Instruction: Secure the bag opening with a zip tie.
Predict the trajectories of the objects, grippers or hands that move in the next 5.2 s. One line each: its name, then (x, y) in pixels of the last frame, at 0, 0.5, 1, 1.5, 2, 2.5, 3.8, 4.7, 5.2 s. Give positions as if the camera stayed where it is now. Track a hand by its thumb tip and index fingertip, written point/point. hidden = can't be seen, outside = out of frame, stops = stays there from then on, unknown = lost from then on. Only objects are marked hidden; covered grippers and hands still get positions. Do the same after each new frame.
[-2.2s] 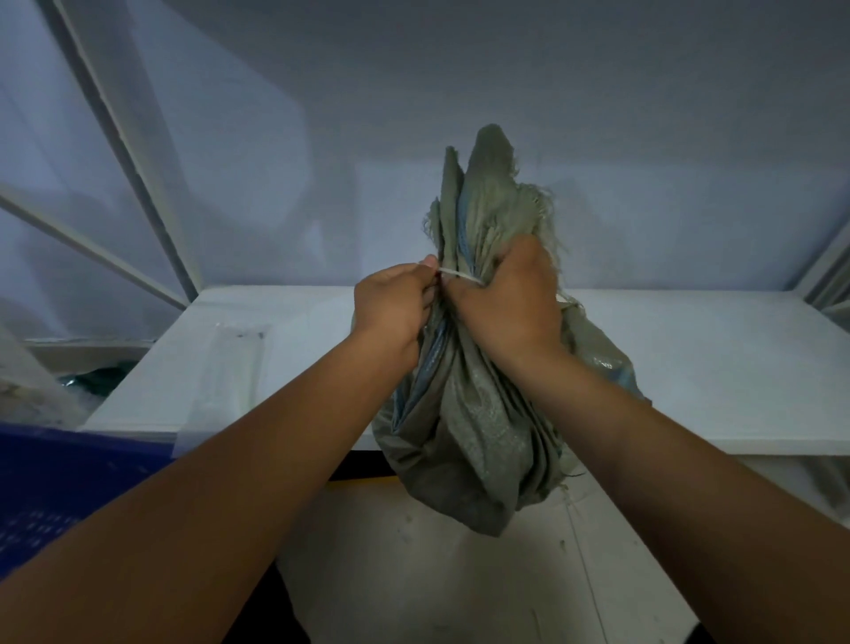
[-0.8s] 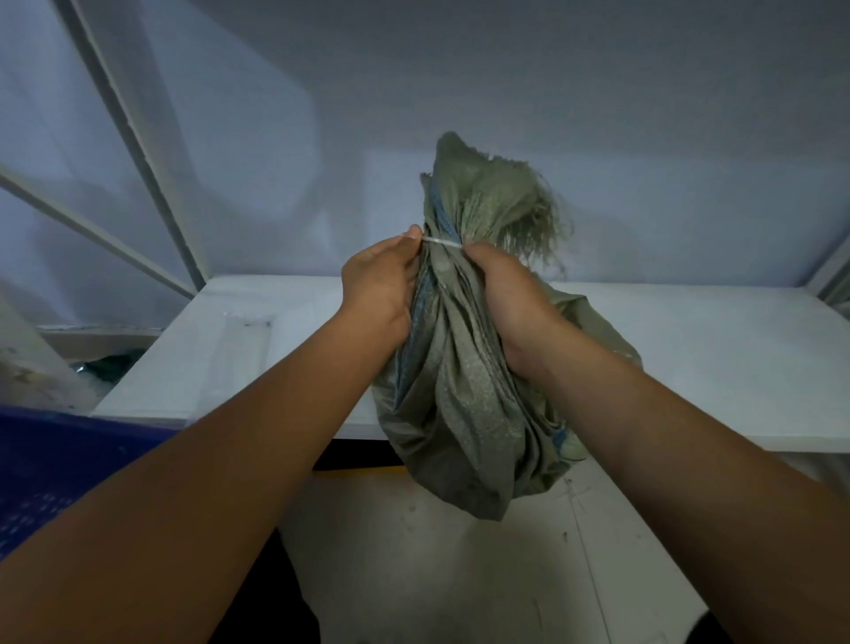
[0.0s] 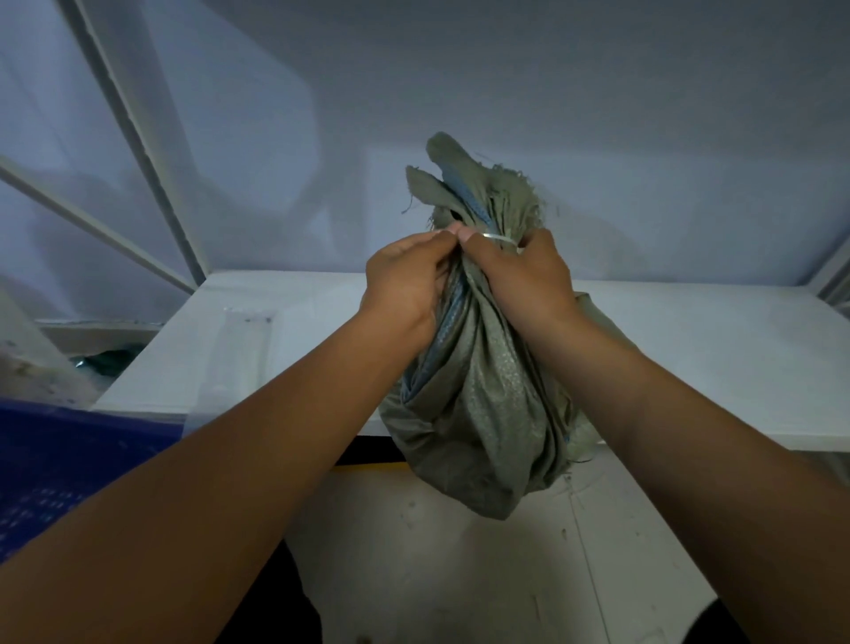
white zip tie: (494, 238) (507, 240) (473, 245) (478, 236) (498, 243) (485, 250) (494, 252) stops
left hand: (458, 238)/(462, 242) (458, 232)/(469, 241) (463, 231)/(469, 255) (465, 211)/(471, 233) (447, 250)/(455, 267) (452, 267)/(457, 283) (446, 272)/(453, 279) (466, 243)/(445, 272) (468, 241)/(440, 280)
right hand: (460, 219)/(511, 228) (471, 224)/(520, 228) (478, 231)/(528, 216) (495, 236)/(531, 218) (487, 238)/(526, 204) (463, 259)/(498, 206) (472, 259)/(487, 258) (482, 251)/(497, 268) (478, 251)/(481, 253)

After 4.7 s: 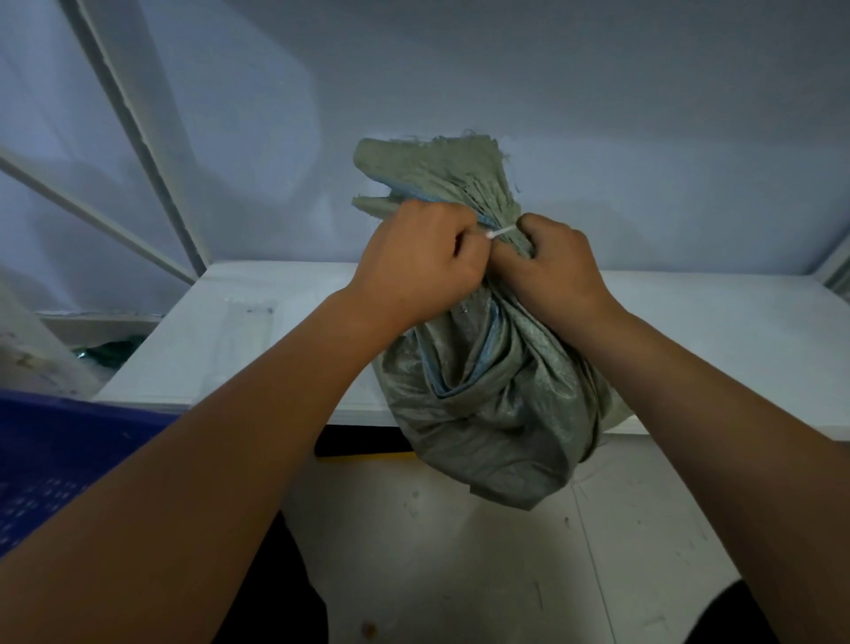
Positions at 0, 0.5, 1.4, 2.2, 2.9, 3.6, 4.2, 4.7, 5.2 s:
green woven sack: (491, 352) (489, 350) (493, 347) (489, 347) (501, 345) (489, 347) (493, 344) (490, 353) (485, 334)
white zip tie: (499, 231) (499, 235) (501, 223) (496, 234) (512, 221) (509, 215) (489, 227) (472, 238) (476, 236)
left hand: (473, 229)/(451, 259) (473, 228)/(445, 268) (485, 220)/(459, 254) (463, 239)/(470, 259) (484, 214)/(479, 236) (489, 211)/(464, 243) (495, 210)/(480, 243) (467, 215)/(445, 259) (465, 223)/(468, 237)
right hand: (488, 238)/(503, 256) (485, 237)/(487, 240) (498, 219)/(519, 255) (482, 238)/(518, 268) (502, 223)/(521, 248) (505, 213)/(527, 257) (506, 211)/(518, 247) (483, 238)/(509, 265) (478, 237)/(482, 248)

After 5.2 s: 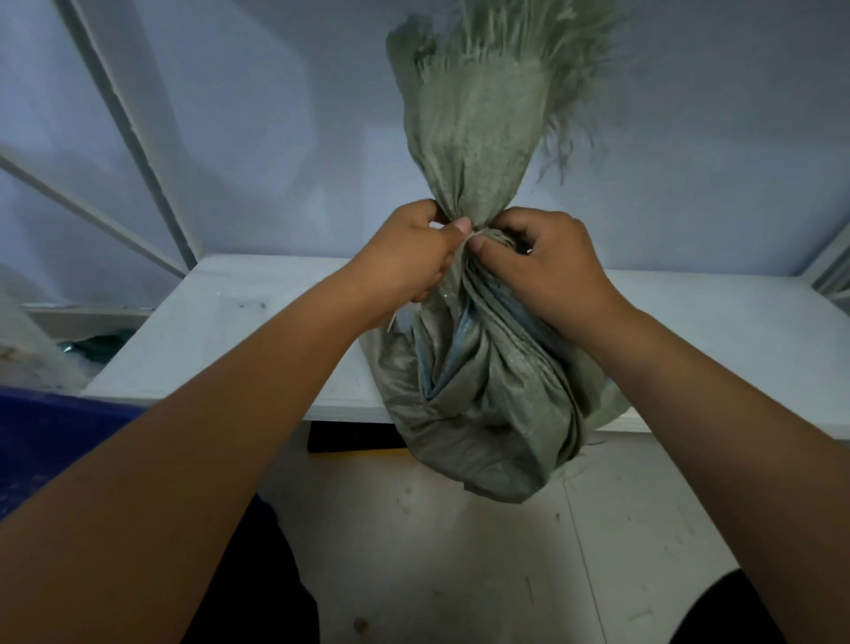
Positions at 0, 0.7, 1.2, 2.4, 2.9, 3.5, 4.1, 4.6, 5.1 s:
green woven sack: (481, 332) (484, 334) (488, 334) (480, 342) (474, 344) (478, 348) (497, 341) (485, 361) (471, 346)
white zip tie: (473, 234) (494, 212) (493, 216) (452, 220) (447, 241) (419, 225) (425, 211) (435, 272) (400, 276)
left hand: (463, 220)/(465, 234) (473, 205)/(493, 215) (464, 218)/(473, 230) (356, 184)/(354, 186) (307, 325)/(298, 327) (485, 232)/(475, 245) (482, 370)/(490, 341) (459, 374)/(451, 379) (481, 380)/(483, 354)
right hand: (475, 234)/(479, 246) (493, 212)/(516, 256) (493, 211)/(517, 259) (495, 227)/(517, 275) (480, 240)/(503, 284) (467, 230)/(463, 270) (474, 220)/(476, 260) (472, 287)/(472, 291) (433, 277)/(425, 274)

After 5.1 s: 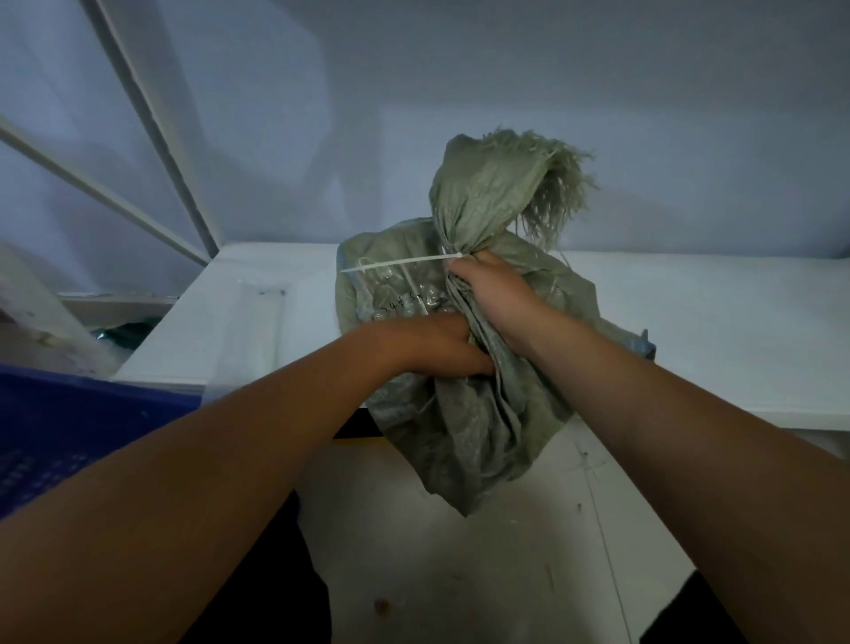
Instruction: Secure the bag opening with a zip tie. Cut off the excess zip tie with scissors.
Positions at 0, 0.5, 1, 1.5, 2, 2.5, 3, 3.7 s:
green woven sack: (491, 332) (468, 335) (478, 333) (473, 333) (493, 349) (479, 322) (469, 324) (470, 324)
white zip tie: (418, 260) (407, 213) (533, 166) (546, 211) (549, 266) (602, 327) (594, 344) (596, 352)
left hand: (502, 366)/(504, 340) (485, 321)/(429, 238) (486, 224)/(501, 231) (512, 212)/(489, 216) (530, 259)/(529, 262) (588, 321)/(577, 322) (580, 333)/(565, 334) (581, 338)/(568, 335)
right hand: (452, 260)/(444, 258) (438, 216)/(432, 221) (506, 211)/(479, 224) (508, 233)/(473, 248) (563, 291)/(553, 300) (619, 343)/(626, 347) (598, 360)/(620, 351) (601, 388)/(608, 386)

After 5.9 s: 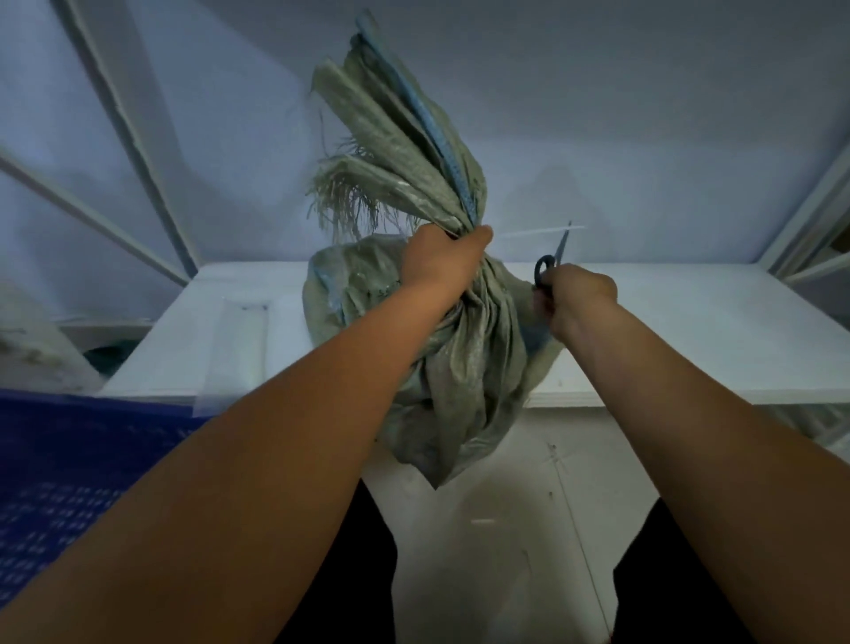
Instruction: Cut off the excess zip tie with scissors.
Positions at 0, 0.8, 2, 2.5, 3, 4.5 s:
green woven sack: (445, 339) (445, 334) (434, 330) stops
white zip tie: (521, 232) (501, 194) (460, 172) (449, 164) (426, 188) (465, 171)
black-handled scissors: (554, 260) (506, 200) (494, 202) (462, 202) (449, 210) (445, 218)
left hand: (489, 224)/(477, 247) (461, 229)/(374, 163) (444, 238)/(436, 222) (406, 225)/(399, 213) (400, 231)/(398, 207) (428, 218)/(422, 197)
right hand: (533, 278)/(538, 284) (478, 232)/(476, 226) (464, 216)/(467, 235) (420, 225)/(456, 249) (418, 241)/(462, 253) (431, 256)/(466, 260)

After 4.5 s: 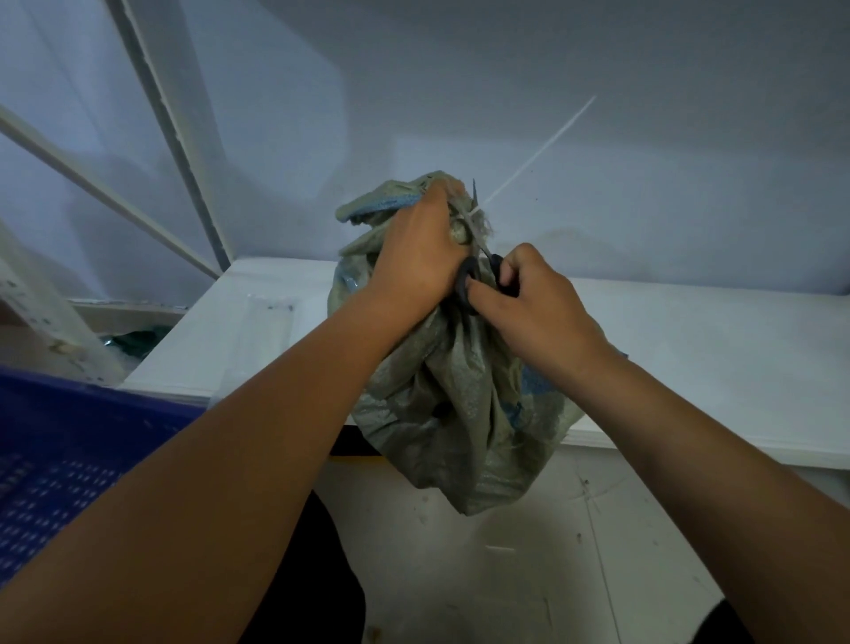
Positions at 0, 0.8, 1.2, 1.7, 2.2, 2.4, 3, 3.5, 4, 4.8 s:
green woven sack: (454, 352) (458, 352) (461, 355) (465, 357) (466, 357) (466, 358) (465, 359) (467, 358) (469, 358) (466, 338)
white zip tie: (511, 177) (543, 194) (541, 187) (538, 180) (530, 176) (527, 177) (505, 201) (488, 219) (504, 231) (555, 282)
black-handled scissors: (479, 250) (494, 250) (494, 249) (497, 242) (494, 239) (493, 238) (495, 216) (531, 225) (550, 241) (592, 312)
left hand: (463, 228)/(459, 203) (479, 234)/(480, 181) (481, 230)/(475, 176) (492, 248)/(480, 192) (492, 243)/(467, 184) (493, 240)/(466, 183) (499, 246)/(475, 188) (499, 252)/(479, 193) (549, 257)/(507, 208) (570, 308)/(549, 245)
right hand: (463, 275)/(504, 282) (464, 263)/(515, 281) (467, 254)/(509, 276) (479, 244)/(519, 265) (476, 241)/(513, 260) (476, 239)/(515, 258) (478, 226)/(526, 238) (503, 226)/(528, 253) (554, 270)/(553, 275) (583, 319)/(602, 333)

